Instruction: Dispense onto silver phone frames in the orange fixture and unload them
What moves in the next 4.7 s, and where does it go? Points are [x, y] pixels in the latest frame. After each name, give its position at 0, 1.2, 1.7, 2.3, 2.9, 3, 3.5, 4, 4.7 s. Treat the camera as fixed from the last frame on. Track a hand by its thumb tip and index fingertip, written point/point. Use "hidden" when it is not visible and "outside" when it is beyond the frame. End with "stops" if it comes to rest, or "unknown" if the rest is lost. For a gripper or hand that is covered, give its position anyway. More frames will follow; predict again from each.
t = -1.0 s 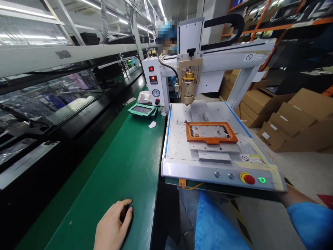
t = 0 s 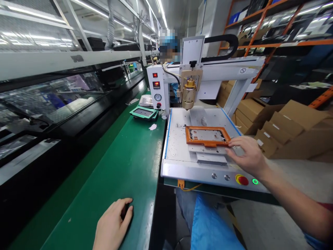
silver phone frame: [207, 135] [204, 136] [206, 130] outside [82, 244] [76, 242] [22, 227] [9, 182] [9, 182]
orange hinged fixture lid: [208, 135] [203, 117] [203, 117] [203, 117] [203, 117] [203, 117] hidden hidden hidden
left hand: [130, 205]/[131, 202] [130, 205]/[131, 202] [130, 205]/[133, 202] [87, 196]/[91, 194] [87, 194]/[91, 194] [77, 197]/[81, 196] [24, 221]/[32, 219] outside outside
right hand: [228, 148]/[230, 147] [208, 140]/[205, 126] [211, 135]/[211, 122] [133, 231]/[114, 212] [140, 210]/[133, 182] [137, 206]/[131, 178] [101, 185]/[103, 163] [101, 176]/[103, 165] [94, 172]/[96, 162]

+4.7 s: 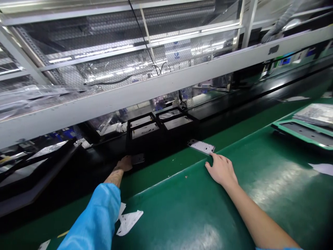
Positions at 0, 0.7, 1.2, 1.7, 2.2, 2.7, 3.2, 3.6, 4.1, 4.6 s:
silver phone frame: [135, 160] [148, 167] [197, 195] [197, 194] stops
left hand: [134, 164]/[133, 158] [142, 176]/[147, 162] [184, 207]/[190, 189] [183, 205]/[189, 187] stops
right hand: [208, 161]/[210, 154] [213, 164]/[211, 155] [226, 160]/[229, 152] [230, 159]/[232, 153] [223, 159]/[226, 151] [219, 160]/[210, 149] [220, 160]/[211, 148] [217, 161]/[206, 151] [215, 159]/[207, 152] [216, 159]/[208, 152]

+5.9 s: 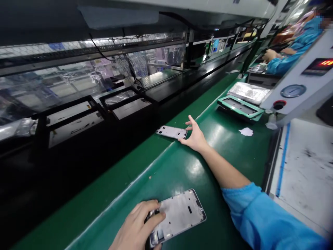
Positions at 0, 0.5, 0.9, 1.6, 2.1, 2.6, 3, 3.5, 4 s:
silver phone frame: [172, 132] [158, 204] [157, 209] [160, 208] [131, 169] [134, 169] stops
silver phone frame: [176, 217] outside outside outside stops
left hand: [158, 236]/[164, 215] outside outside [154, 244]/[149, 208] [126, 179]/[116, 162] [94, 208]/[94, 198] outside outside outside
right hand: [179, 139]/[189, 116] [185, 204]/[181, 170] [188, 207]/[183, 172] [197, 184]/[199, 159] [216, 181]/[206, 163] [214, 196]/[213, 178] outside/[222, 249] outside/[197, 238] outside/[195, 240]

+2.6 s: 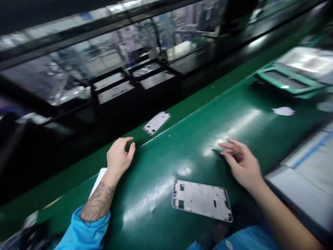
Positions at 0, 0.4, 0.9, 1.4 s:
crumpled white wipe: [123, 175] [122, 174] [204, 189] [191, 183]
left hand: [130, 145]/[129, 141] [124, 178]/[124, 177] [196, 190]/[196, 182] [188, 177]/[187, 182]
right hand: [223, 153]/[225, 141] [221, 189]/[220, 174] [218, 207]/[202, 169] [221, 206]/[200, 172]

